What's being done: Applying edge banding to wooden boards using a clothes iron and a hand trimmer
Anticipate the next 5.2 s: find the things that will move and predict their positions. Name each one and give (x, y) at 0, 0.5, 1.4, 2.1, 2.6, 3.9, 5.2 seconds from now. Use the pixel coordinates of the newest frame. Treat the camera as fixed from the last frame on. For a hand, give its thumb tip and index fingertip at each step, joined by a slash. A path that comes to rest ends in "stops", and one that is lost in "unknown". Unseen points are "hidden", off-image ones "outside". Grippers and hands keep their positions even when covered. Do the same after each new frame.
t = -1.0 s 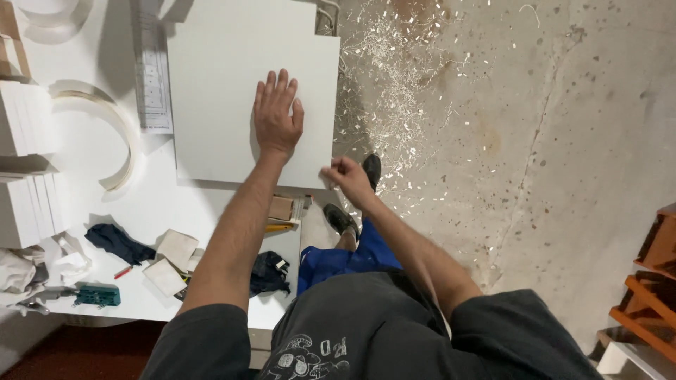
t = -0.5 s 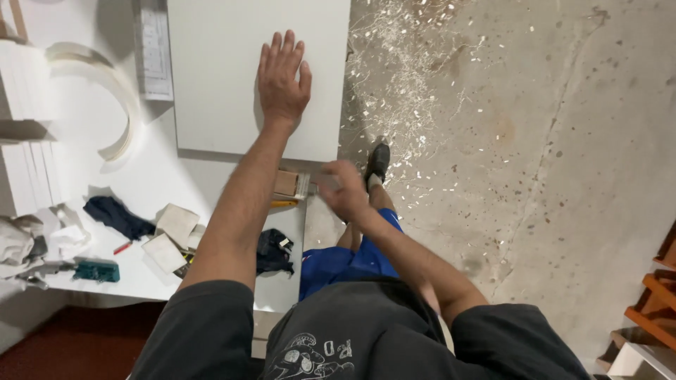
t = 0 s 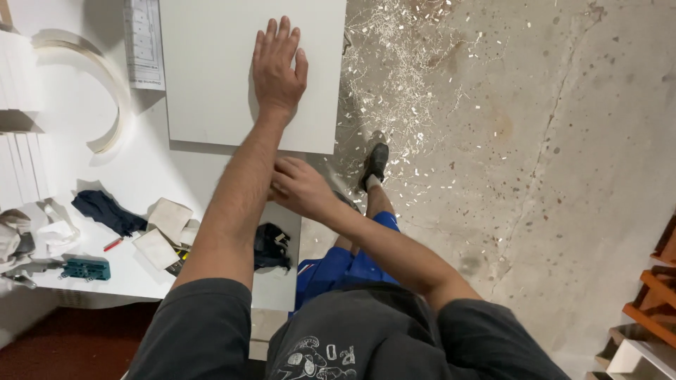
small wooden sanding block: (274, 190) (336, 143) (335, 141) (302, 195) (280, 180) stops
right hand: (275, 181)/(276, 177) (338, 152)/(337, 136) (331, 148)/(329, 132) (301, 193)/(296, 190) (333, 114)/(341, 113) (334, 111)/(333, 111) (317, 114)/(324, 124)

